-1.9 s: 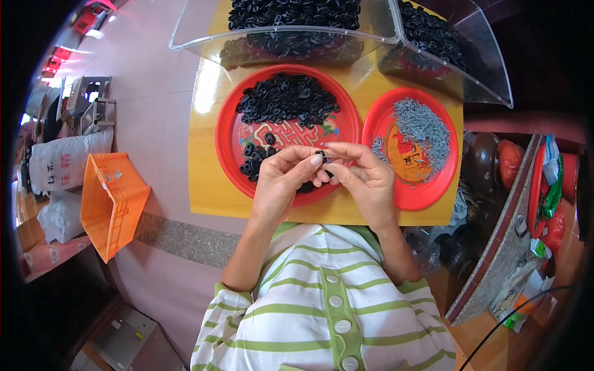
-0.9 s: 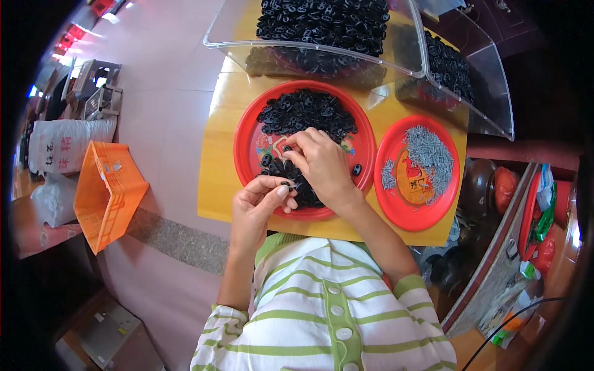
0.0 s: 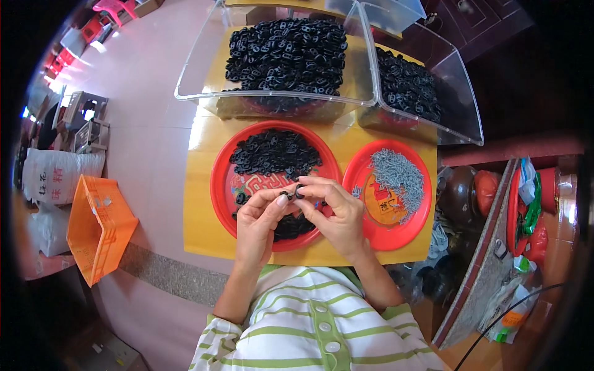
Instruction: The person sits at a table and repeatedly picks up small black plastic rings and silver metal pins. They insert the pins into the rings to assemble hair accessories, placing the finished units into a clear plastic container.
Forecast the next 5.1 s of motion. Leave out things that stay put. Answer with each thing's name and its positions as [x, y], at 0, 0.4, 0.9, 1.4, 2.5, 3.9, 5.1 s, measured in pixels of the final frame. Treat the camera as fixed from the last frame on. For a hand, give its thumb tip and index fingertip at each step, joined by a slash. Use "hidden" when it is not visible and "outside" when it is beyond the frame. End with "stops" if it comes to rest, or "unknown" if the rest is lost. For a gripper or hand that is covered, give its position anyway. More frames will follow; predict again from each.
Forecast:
small black plastic ring: [284, 195] [299, 196] [296, 192] [299, 195] [304, 196] [303, 189] hidden
silver metal pin: [291, 196] [304, 197] [301, 194] [304, 196] hidden hidden hidden
black oval plastic piece: [299, 191] [314, 190] [438, 81] [316, 189] [309, 194] [307, 188] hidden
left hand: [279, 198]/[286, 192] [294, 199]/[300, 192] [292, 196]/[296, 190] [295, 197]/[299, 193] [302, 201]/[305, 193] [292, 193]/[300, 192] [286, 186]/[284, 181]
right hand: [305, 201]/[308, 191] [318, 195]/[321, 185] [436, 89]/[435, 75] [324, 195]/[321, 181] [318, 200]/[315, 190] [309, 201]/[311, 180] [428, 100]/[436, 88]

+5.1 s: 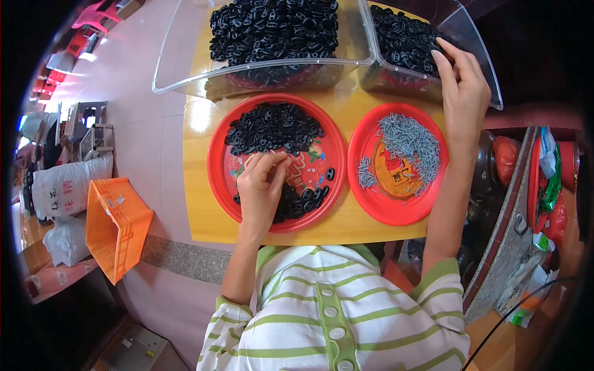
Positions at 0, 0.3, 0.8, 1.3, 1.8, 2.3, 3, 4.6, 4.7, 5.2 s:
small black plastic ring: hidden hidden [303, 177] [314, 178] [296, 181] [290, 187] [290, 187] [253, 181] [244, 183] [249, 187]
silver metal pin: hidden hidden hidden hidden [370, 185] [299, 184] hidden [258, 180] [250, 182] [255, 187]
left hand: [286, 162]/[284, 157] [285, 157]/[282, 151] [295, 177]/[295, 179] [304, 181]/[309, 174] [292, 186]/[293, 173] [288, 192]/[291, 183] [285, 192]/[293, 183] [249, 185]/[254, 177] [240, 187]/[245, 179] [247, 191]/[252, 184]
right hand: [436, 55]/[444, 42] [433, 113]/[436, 104] [376, 196]/[381, 194] [381, 195]/[385, 192] [380, 190]/[379, 184] [309, 184]/[305, 177] unknown

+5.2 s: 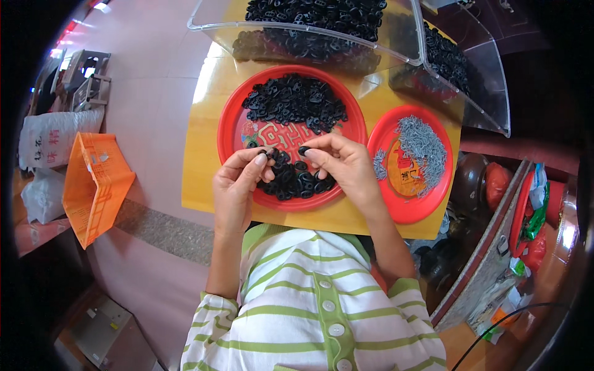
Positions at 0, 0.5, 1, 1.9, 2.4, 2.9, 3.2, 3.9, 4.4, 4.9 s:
small black plastic ring: [264, 154] [305, 151] [307, 152] [314, 153] [320, 154] [326, 156] [328, 155] [334, 176] [335, 171] hidden
silver metal pin: [270, 156] [312, 151] [314, 153] hidden hidden hidden hidden hidden hidden hidden
black oval plastic piece: [304, 150] [321, 142] [320, 144] [319, 150] [324, 153] [328, 156] [331, 154] [335, 176] [336, 172] hidden
left hand: [261, 157]/[267, 152] [301, 155]/[306, 148] [304, 155]/[309, 150] [308, 160]/[313, 148] [313, 160]/[321, 151] [319, 161]/[324, 153] [316, 157]/[324, 152] [323, 183]/[324, 172] [322, 176]/[324, 161] [305, 143]/[309, 135]
right hand: [312, 155]/[308, 147] [331, 147]/[324, 135] [328, 152]/[325, 136] [328, 158]/[326, 144] [334, 159]/[333, 146] [337, 163]/[338, 149] [328, 172]/[339, 148] [336, 190]/[340, 167] [343, 178]/[348, 162] [479, 85]/[482, 77]

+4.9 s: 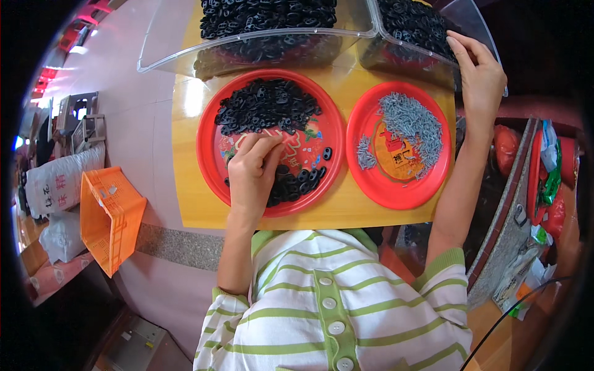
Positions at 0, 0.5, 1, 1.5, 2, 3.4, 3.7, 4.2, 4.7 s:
small black plastic ring: hidden hidden [293, 142] [296, 146] [316, 167] [310, 161] [309, 157] [308, 155] [291, 155]
silver metal pin: hidden hidden hidden [381, 162] [324, 166] [317, 159] [315, 157] [315, 156] [298, 155]
left hand: [280, 148]/[282, 138] [288, 141]/[288, 133] [292, 150]/[289, 138] [296, 153]/[292, 147] [313, 172]/[317, 163] [304, 165]/[312, 156] [304, 162]/[311, 154] [302, 158]/[309, 153] [286, 158]/[293, 154]
right hand: [455, 41]/[457, 32] [388, 166]/[390, 161] [380, 164]/[379, 156] [386, 162]/[389, 159] [334, 164]/[336, 159] [329, 158]/[324, 154] [321, 160]/[323, 157] [322, 159]/[320, 151] [338, 142]/[336, 134]

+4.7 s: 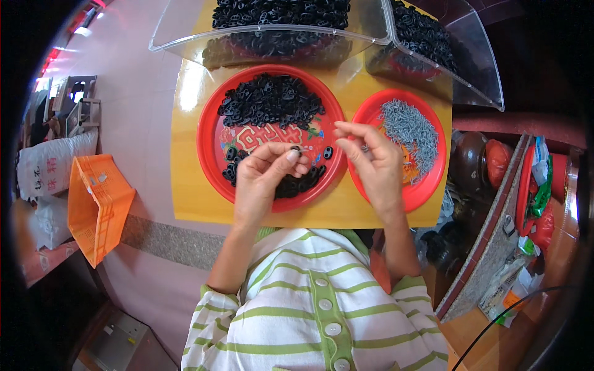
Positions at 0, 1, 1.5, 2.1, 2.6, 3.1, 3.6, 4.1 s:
black oval plastic piece: [328, 152] [311, 136] [313, 138] [316, 140] [309, 145] [308, 148] [305, 150] [308, 157]
small black plastic ring: [296, 150] [270, 158] [269, 157] [295, 147] [299, 148] [300, 151] [303, 151] [306, 157]
silver metal pin: [303, 151] [276, 159] [276, 157] [302, 149] hidden hidden hidden hidden
left hand: [291, 153]/[297, 150] [265, 161]/[271, 157] [266, 160]/[271, 156] [291, 151]/[298, 146] [296, 153]/[299, 147] [297, 156]/[300, 148] [290, 152]/[299, 149] [288, 156]/[297, 153]
right hand: [343, 142]/[342, 134] [321, 140]/[319, 125] [319, 140]/[317, 132] [326, 147]/[319, 130] [319, 154]/[313, 137] [316, 157]/[313, 141] [309, 165]/[310, 139] [312, 170]/[315, 146]

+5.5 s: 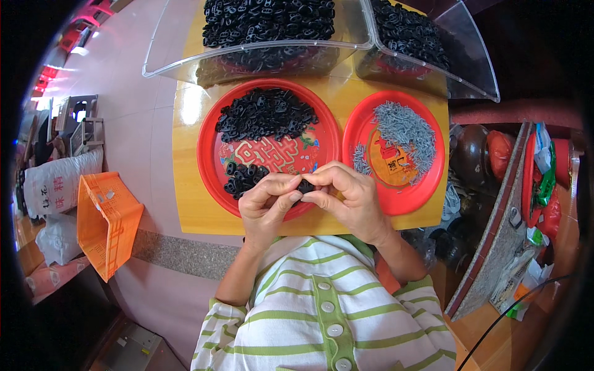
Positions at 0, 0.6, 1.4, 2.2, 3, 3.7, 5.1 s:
small black plastic ring: hidden hidden [289, 155] [298, 169] [342, 173] [346, 175] [308, 178]
silver metal pin: hidden hidden [361, 147] [365, 148] [360, 163] [366, 155] [318, 179]
left hand: [296, 194]/[296, 183] [280, 142]/[280, 131] [279, 155]/[286, 149] [295, 169]/[301, 161] [341, 175]/[341, 169] [345, 178]/[344, 175] [302, 179]/[307, 173]
right hand: [308, 199]/[312, 181] [427, 43]/[431, 28] [370, 151]/[370, 143] [374, 149]/[373, 148] [368, 161]/[365, 163] [374, 155]/[371, 157] [328, 180]/[328, 175]

